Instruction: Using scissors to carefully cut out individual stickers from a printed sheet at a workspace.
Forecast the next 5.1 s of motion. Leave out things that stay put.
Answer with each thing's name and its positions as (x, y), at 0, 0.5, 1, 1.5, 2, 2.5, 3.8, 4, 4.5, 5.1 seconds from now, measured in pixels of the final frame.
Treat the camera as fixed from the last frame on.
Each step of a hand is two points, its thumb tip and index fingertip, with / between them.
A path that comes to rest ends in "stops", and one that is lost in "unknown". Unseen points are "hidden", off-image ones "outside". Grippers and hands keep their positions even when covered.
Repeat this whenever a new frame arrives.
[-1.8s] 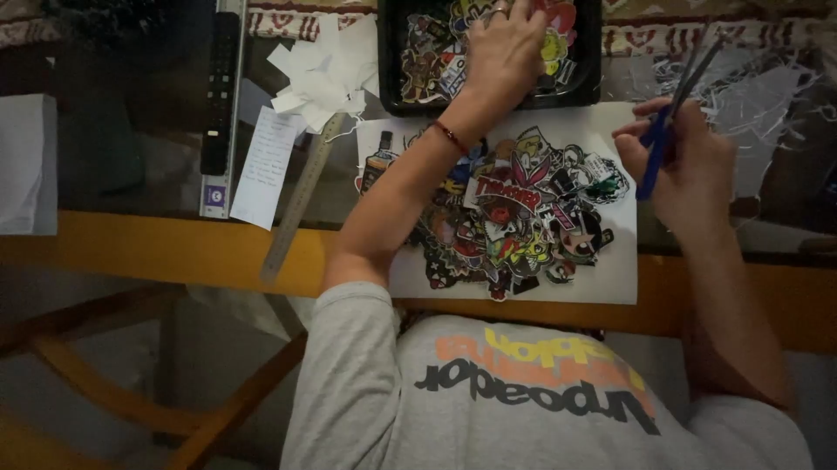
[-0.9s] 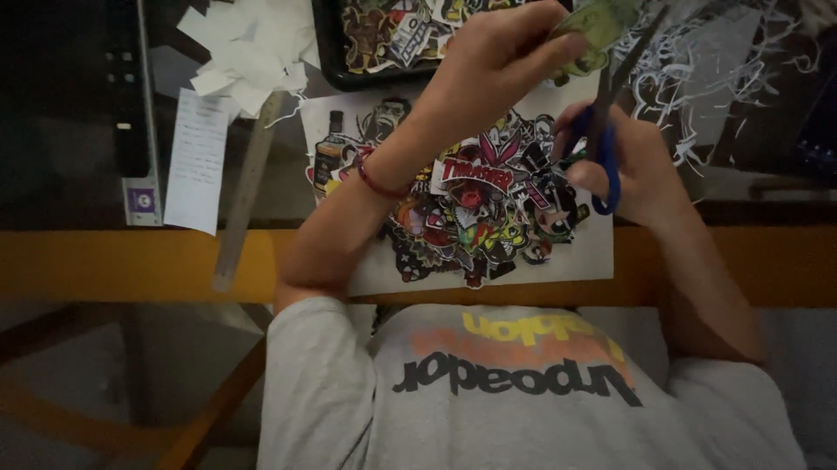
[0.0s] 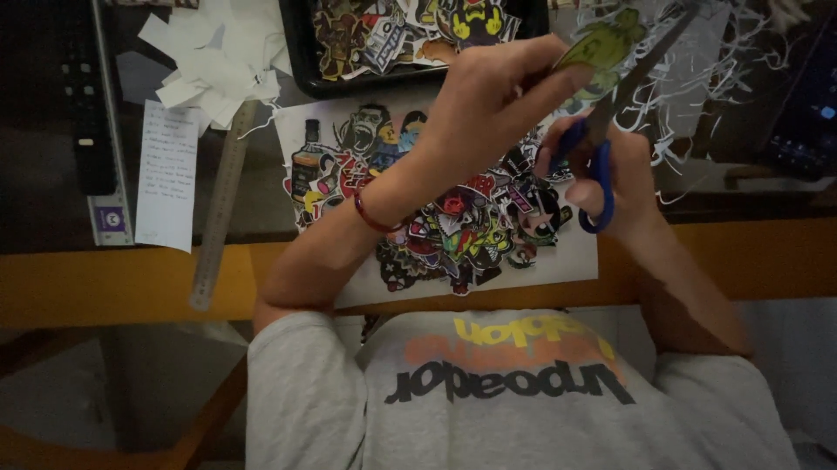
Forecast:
blue-handled scissors: (603, 115) (599, 119) (591, 124) (583, 127) (578, 129) (572, 129) (619, 149) (621, 152) (614, 149) (602, 119)
green cartoon character sticker: (600, 52) (596, 52) (595, 55) (592, 58) (585, 62) (582, 65) (630, 104) (627, 102) (623, 94) (570, 76)
left hand: (581, 78)/(552, 98) (573, 77)/(554, 94) (568, 74)/(561, 82) (563, 68)/(554, 78) (565, 63)/(546, 70) (552, 48)/(537, 64) (607, 138)/(573, 163) (609, 138)/(576, 166) (602, 128)/(574, 154) (527, 86)/(513, 105)
right hand: (573, 198)/(548, 143) (574, 200)/(557, 155) (568, 207)/(554, 167) (559, 213)/(551, 180) (554, 216)/(548, 185) (549, 218)/(549, 186) (587, 210)/(566, 166) (588, 210)/(563, 173) (575, 189)/(570, 182) (563, 190)/(551, 143)

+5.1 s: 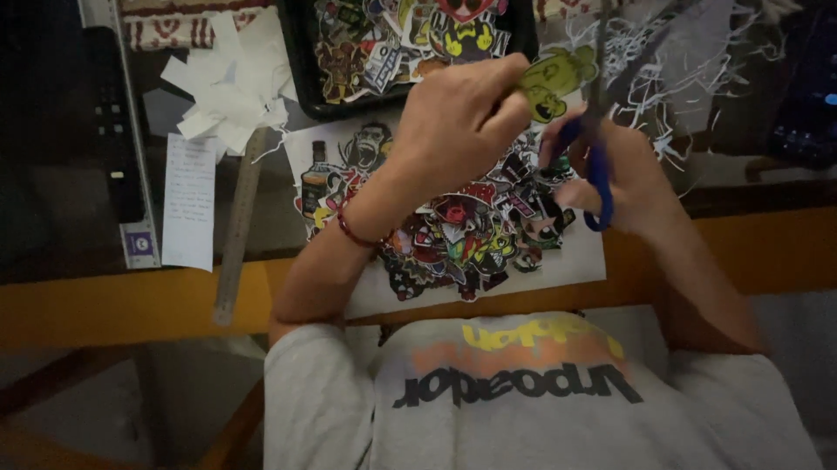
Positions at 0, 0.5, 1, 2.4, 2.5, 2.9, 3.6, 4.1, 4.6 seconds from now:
blue-handled scissors: (592, 120) (579, 133) (587, 136) (585, 144) (599, 144) (597, 164) (594, 142) (587, 138) (586, 132)
green cartoon character sticker: (556, 82) (560, 93) (570, 94) (551, 136) (580, 142) (615, 149) (565, 139) (554, 134) (551, 86)
left hand: (515, 95)/(503, 114) (522, 105)/(501, 119) (532, 109)/(517, 129) (551, 93)/(542, 102) (562, 108)/(556, 115) (571, 118)/(566, 135) (556, 99)/(545, 109) (550, 94)/(542, 97) (547, 89)/(532, 101)
right hand: (558, 192)/(547, 147) (550, 206)/(544, 167) (562, 206)/(541, 165) (566, 224)/(555, 198) (572, 225)/(546, 185) (582, 218)/(562, 123) (572, 222)/(560, 192) (565, 216)/(562, 195) (565, 213)/(556, 184)

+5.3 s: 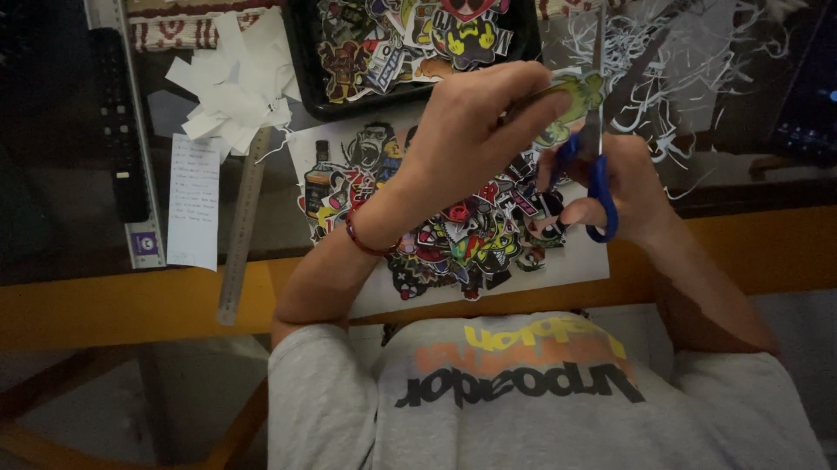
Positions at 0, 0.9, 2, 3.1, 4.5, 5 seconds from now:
blue-handled scissors: (595, 133) (581, 134) (601, 139) (677, 102) (579, 131) (575, 129)
green cartoon character sticker: (566, 104) (541, 89) (577, 115) (591, 98) (559, 57) (559, 51)
left hand: (559, 105)/(530, 121) (541, 90)/(538, 87) (571, 113)/(546, 129) (576, 120)/(579, 135) (548, 76)/(512, 104) (545, 71)/(514, 100)
right hand: (571, 220)/(548, 166) (560, 220)/(553, 185) (580, 217)/(551, 178) (630, 129)/(624, 117) (560, 210)/(546, 168) (559, 214)/(549, 181)

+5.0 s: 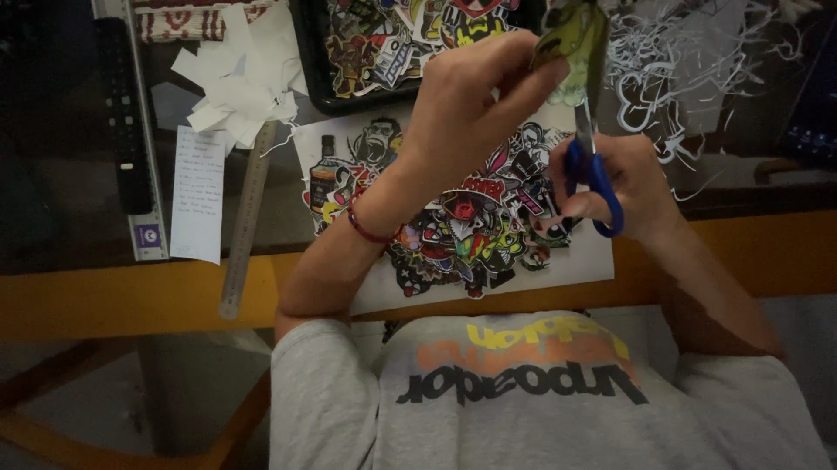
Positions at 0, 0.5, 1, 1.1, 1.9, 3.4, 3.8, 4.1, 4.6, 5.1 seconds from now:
blue-handled scissors: (585, 128) (580, 135) (579, 135) (579, 135) (585, 133) (618, 133) (622, 132) (616, 128) (621, 131) (615, 126)
green cartoon character sticker: (573, 47) (579, 51) (580, 53) (580, 53) (584, 54) (591, 101) (594, 103) (583, 88) (591, 101) (578, 82)
left hand: (558, 67)/(525, 96) (561, 69)/(527, 88) (566, 76)/(532, 94) (566, 75)/(534, 93) (570, 77)/(533, 101) (595, 126)/(573, 158) (601, 124)/(579, 159) (584, 114)/(574, 135) (595, 123)/(574, 153) (579, 108)/(571, 112)
right hand: (566, 213)/(556, 180) (555, 223)/(539, 176) (560, 223)/(547, 178) (557, 223)/(548, 185) (559, 223)/(551, 182) (599, 223)/(560, 160) (601, 215)/(567, 174) (597, 215)/(571, 152) (596, 212)/(564, 174) (596, 211)/(571, 176)

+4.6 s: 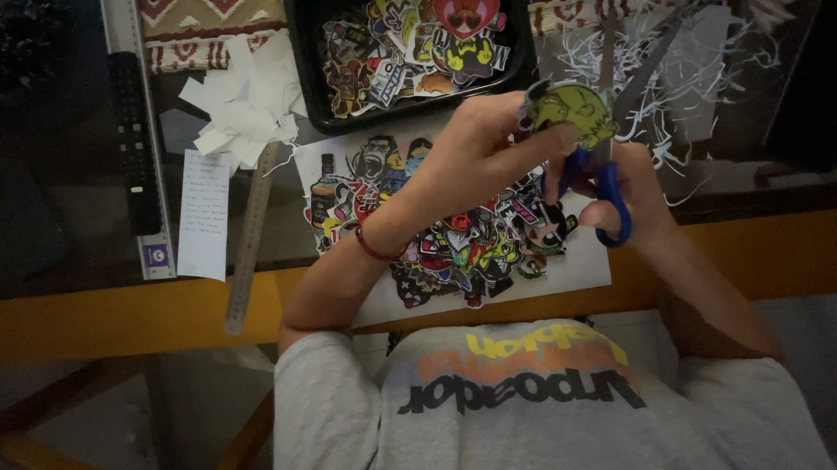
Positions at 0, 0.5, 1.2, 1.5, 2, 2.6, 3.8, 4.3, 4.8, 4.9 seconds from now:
blue-handled scissors: (604, 141) (598, 136) (605, 121) (644, 118) (613, 122) (578, 142) (575, 141) (563, 152) stops
green cartoon character sticker: (568, 115) (557, 97) (550, 75) (576, 129) (576, 100) (571, 91) (584, 77) (593, 92) (584, 105) (583, 105)
left hand: (571, 135)/(556, 163) (558, 121)/(553, 125) (538, 97)/(510, 120) (556, 140)/(522, 144) (553, 105)/(535, 121) (551, 99)/(540, 108) (558, 118)/(539, 114) (544, 100)/(531, 100) stops
right hand: (584, 219)/(554, 184) (583, 218)/(561, 186) (570, 190)/(571, 169) (580, 151)/(592, 151) (577, 174)/(558, 165) (546, 210)/(537, 167) (558, 215)/(538, 183) (543, 230)/(530, 188) (541, 231)/(528, 190) (534, 227)/(526, 190)

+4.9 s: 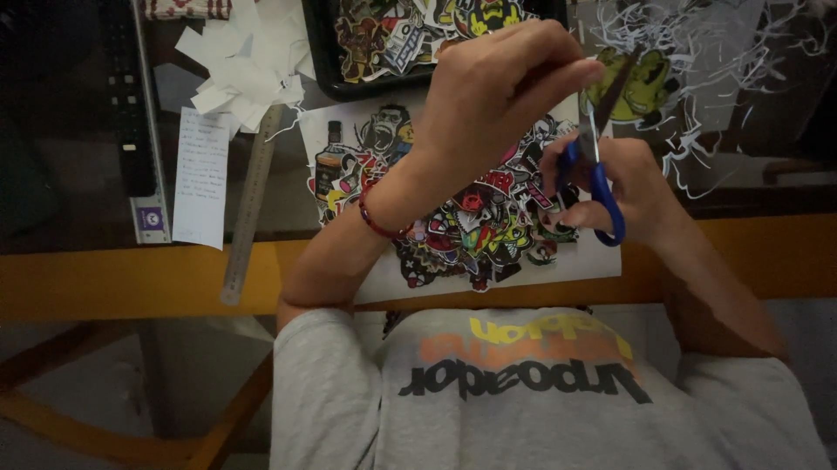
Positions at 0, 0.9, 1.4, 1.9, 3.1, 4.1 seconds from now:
blue-handled scissors: (588, 137) (587, 137) (586, 135) (587, 132) (621, 135) (617, 145)
left hand: (592, 74)/(571, 76) (599, 74)/(565, 86) (595, 76)/(560, 87) (595, 73)/(571, 84) (617, 106)/(601, 117) (625, 110)/(606, 115)
right hand: (553, 214)/(546, 174) (560, 229)/(549, 182) (550, 232)/(552, 176) (550, 225)/(553, 168) (596, 222)/(571, 166) (595, 224)/(569, 170)

